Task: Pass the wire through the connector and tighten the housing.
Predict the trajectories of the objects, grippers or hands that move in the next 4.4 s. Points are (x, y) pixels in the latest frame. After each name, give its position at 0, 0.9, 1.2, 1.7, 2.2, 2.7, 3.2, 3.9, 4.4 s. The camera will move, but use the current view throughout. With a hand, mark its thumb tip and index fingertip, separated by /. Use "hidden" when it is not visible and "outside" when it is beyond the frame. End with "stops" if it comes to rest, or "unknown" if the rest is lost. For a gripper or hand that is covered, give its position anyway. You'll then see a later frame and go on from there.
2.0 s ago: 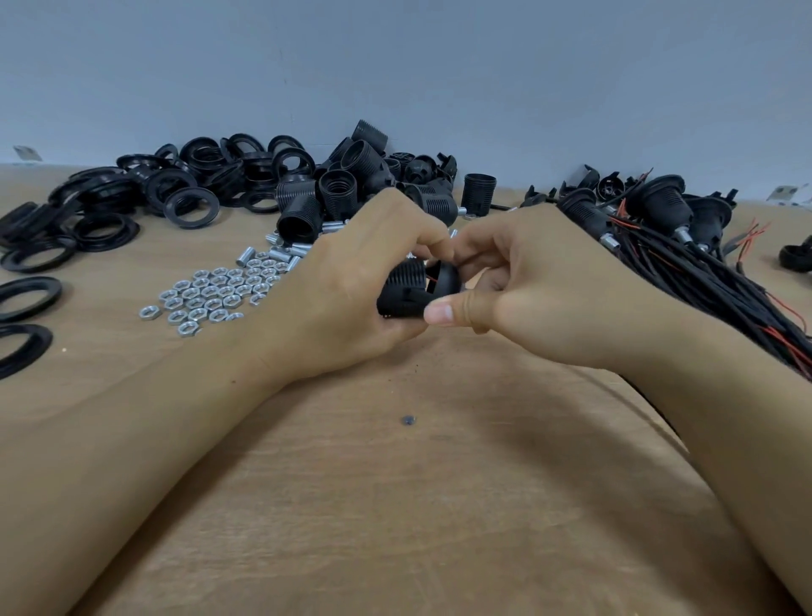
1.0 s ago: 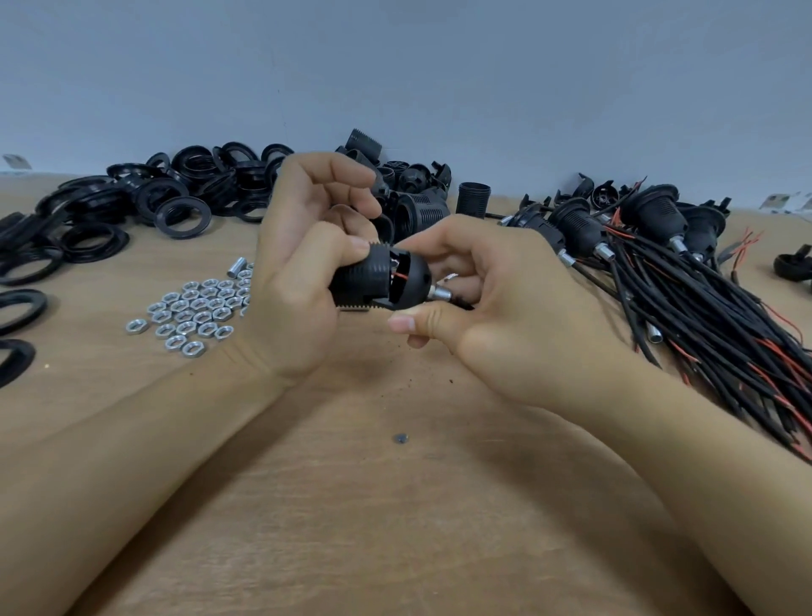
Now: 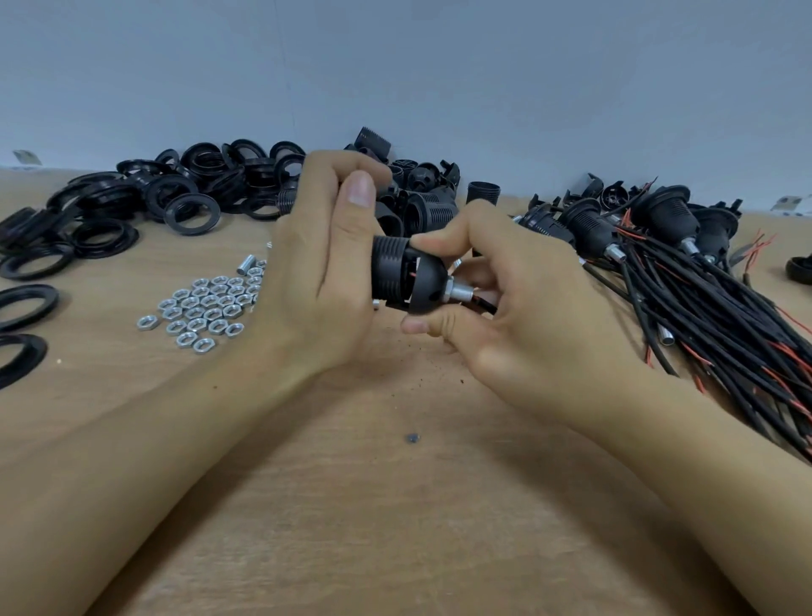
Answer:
black threaded socket housing: (390, 269) (393, 276) (373, 259) (376, 312) (370, 291) (385, 291) (387, 284) (389, 295) (392, 308)
black socket cap with cable: (428, 283) (423, 287) (435, 264) (444, 272) (471, 286) (484, 278) (496, 255) (496, 267) (478, 287)
left hand: (357, 172)/(385, 179) (354, 196)/(390, 200) (360, 194)/(379, 225) (422, 266)/(421, 275) (398, 245)/(399, 261) (420, 225)/(426, 247) (405, 234)/(434, 254) (408, 250)/(427, 287) (427, 278)/(441, 292)
right hand: (399, 313)/(422, 259) (397, 319)/(412, 261) (407, 298)/(416, 235) (417, 308)/(426, 255) (448, 321)/(447, 269) (457, 224)/(436, 234) (433, 223)/(433, 249) (425, 238)/(430, 251) (404, 272)/(403, 274)

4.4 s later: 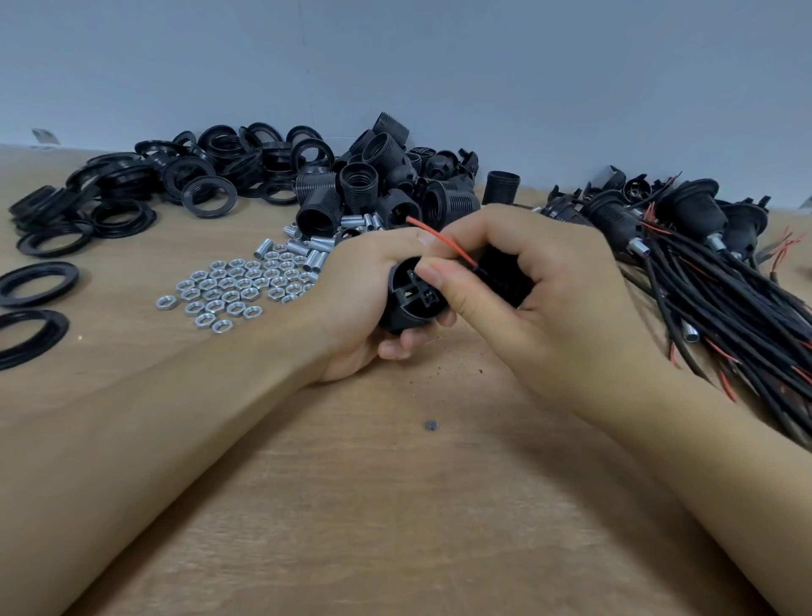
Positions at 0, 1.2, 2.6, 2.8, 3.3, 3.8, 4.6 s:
black threaded socket housing: (412, 295) (407, 286) (407, 272) (406, 275) (413, 268) (411, 264) (437, 259)
black socket cap with cable: (505, 274) (495, 274) (492, 300) (488, 302) (498, 286) (485, 273) (473, 262)
left hand: (451, 264)/(462, 281) (433, 247)/(455, 292) (432, 237)/(423, 276) (427, 242)/(417, 276) (423, 233)/(426, 256) (415, 224)/(422, 259) (424, 200)/(428, 229)
right hand: (429, 257)/(428, 259) (456, 234)/(433, 241) (442, 263)/(442, 278) (437, 266)/(440, 281) (431, 284)/(434, 254) (458, 310)/(464, 222) (441, 290)/(433, 221)

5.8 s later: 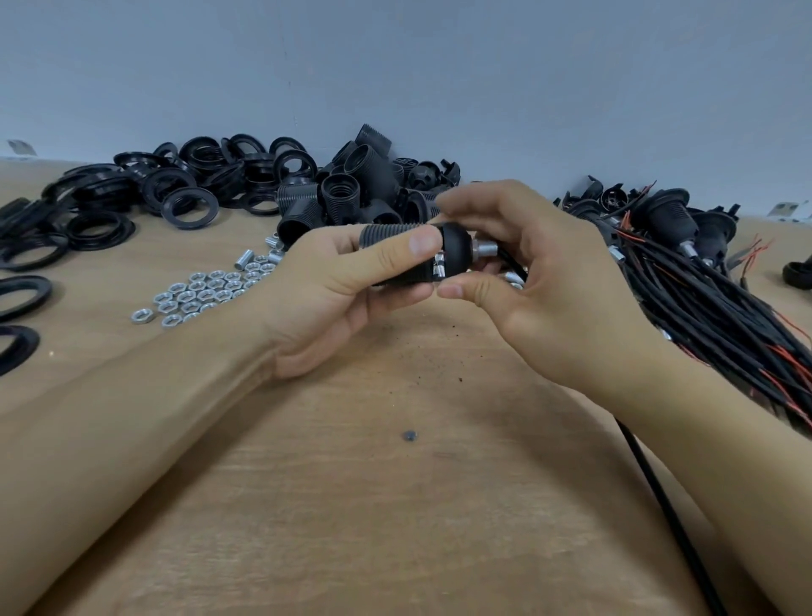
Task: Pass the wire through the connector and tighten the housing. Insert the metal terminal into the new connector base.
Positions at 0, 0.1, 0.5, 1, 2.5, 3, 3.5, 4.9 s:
black threaded socket housing: (393, 244) (391, 245) (391, 249) (391, 272) (393, 297) (413, 294) (407, 295) (395, 296)
black socket cap with cable: (455, 249) (455, 251) (454, 254) (437, 274) (439, 295) (454, 293) (441, 292) (437, 302)
left hand: (430, 244)/(442, 252) (449, 266)/(436, 248) (446, 288)/(417, 240) (374, 163)/(396, 234) (425, 239)/(401, 307) (395, 247)/(391, 301) (378, 257)/(386, 293) (224, 222)/(224, 212)
right hand: (437, 283)/(436, 204) (437, 284)/(436, 207) (436, 286)/(426, 227) (417, 303)/(416, 246) (420, 324)/(435, 310) (437, 319)/(443, 334) (420, 319)/(430, 323) (401, 324)/(424, 318)

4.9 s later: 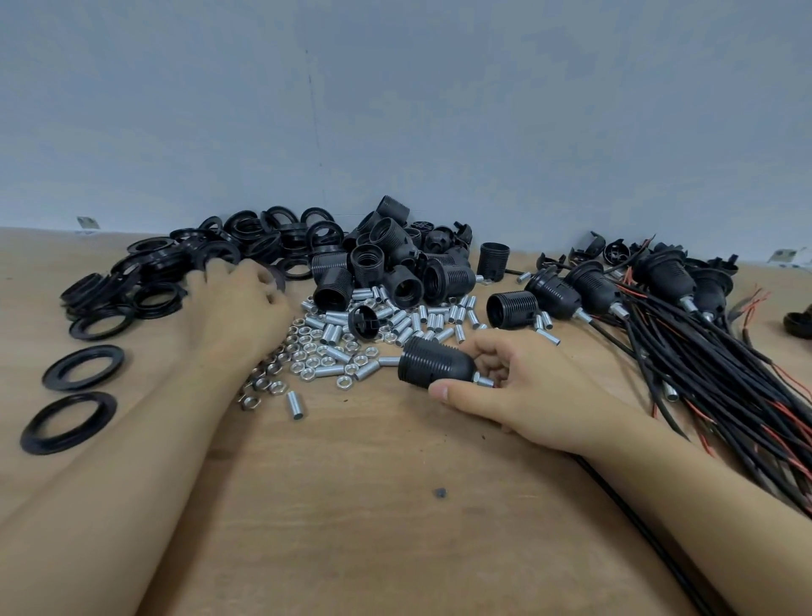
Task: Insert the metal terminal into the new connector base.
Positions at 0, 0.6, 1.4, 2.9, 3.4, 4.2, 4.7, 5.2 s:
black threaded socket housing: (422, 362) (422, 355) (454, 308) (454, 325) (457, 322) (455, 328) (462, 318) (459, 319)
black socket cap with cable: (459, 367) (458, 363) (493, 317) (498, 320) (494, 332) (491, 338) (495, 332) (490, 330)
black plastic shade ring: hidden hidden (432, 302) (428, 333) (434, 324) (436, 327) (451, 323) (441, 314)
left hand: (267, 291)/(266, 281) (296, 290)/(297, 282) (420, 300)/(422, 276) (419, 282)/(450, 334) (420, 320)/(438, 281) (384, 243)/(417, 258) (337, 225)/(420, 255) (305, 227)/(398, 258)
right hand: (429, 388)/(448, 381) (433, 379)/(443, 370) (470, 335)/(468, 287) (508, 318)/(479, 272) (471, 348)/(473, 288) (462, 353)/(462, 299) (466, 343)/(468, 308) (464, 342)/(462, 307)

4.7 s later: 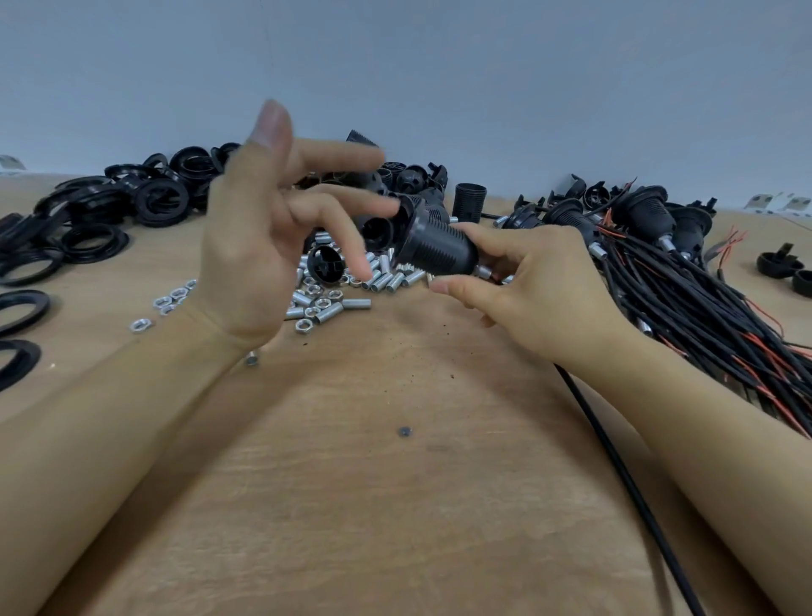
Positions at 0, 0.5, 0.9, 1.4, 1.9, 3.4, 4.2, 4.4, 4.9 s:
black threaded socket housing: (429, 244) (424, 245) (423, 242) (619, 201) stops
black socket cap with cable: (463, 255) (458, 252) (457, 249) (628, 222) stops
black plastic shade ring: (410, 235) (404, 238) (403, 237) (614, 193) stops
left hand: (274, 121)/(380, 171) (238, 129)/(355, 176) (321, 171)/(379, 159) (383, 257)/(383, 241) (382, 284)/(374, 281) (357, 274)/(376, 259) (365, 283)/(374, 287) (359, 293)/(375, 297) (342, 285)/(357, 282)
right hand: (435, 278)/(439, 242) (433, 277)/(431, 240) (431, 273)/(429, 236) (603, 246)/(657, 202) (468, 285)/(453, 278) (462, 261)/(448, 254) (457, 264)/(443, 255) (460, 266)/(443, 253) (459, 272)/(443, 257)

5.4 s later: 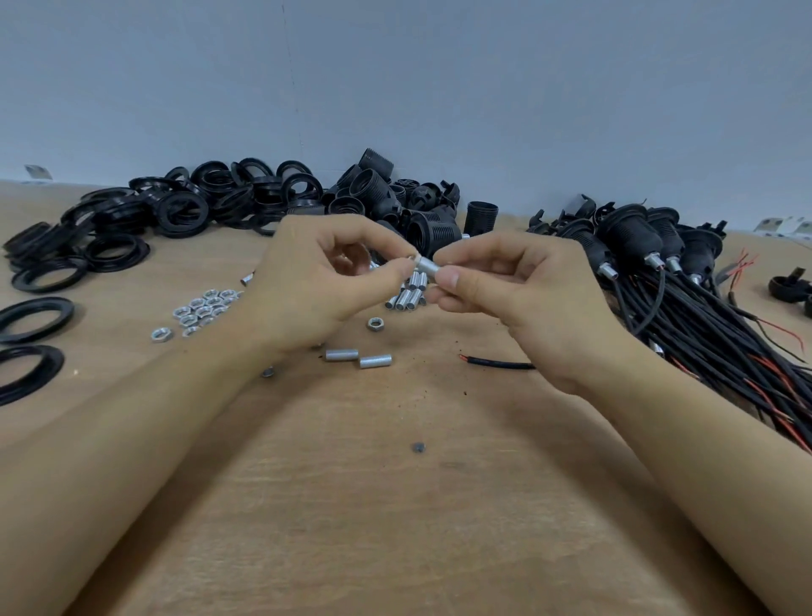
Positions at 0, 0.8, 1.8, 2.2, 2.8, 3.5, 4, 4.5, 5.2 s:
threaded metal tube: (429, 267) (440, 265) (432, 261) (435, 266) (445, 263) (442, 264) (465, 250) (504, 240) (486, 254)
metal hex nut: (416, 260) (429, 264) (421, 262) (426, 264) (440, 263) (447, 266) (470, 251) (510, 243) (491, 255)
left hand: (416, 268)/(417, 257) (425, 277)/(428, 265) (426, 271)/(435, 282) (424, 278)/(440, 248) (399, 274)/(428, 204) (408, 271)/(428, 208) (403, 275)/(425, 241) (400, 240)/(420, 230) (417, 201)/(422, 189)
right hand: (443, 275)/(440, 261) (450, 267)/(455, 252) (453, 261)/(446, 259) (445, 269)/(445, 263) (451, 269)/(455, 256) (453, 263)/(458, 258) (482, 242)/(476, 245) (510, 249)/(510, 243) (497, 267)/(490, 250)

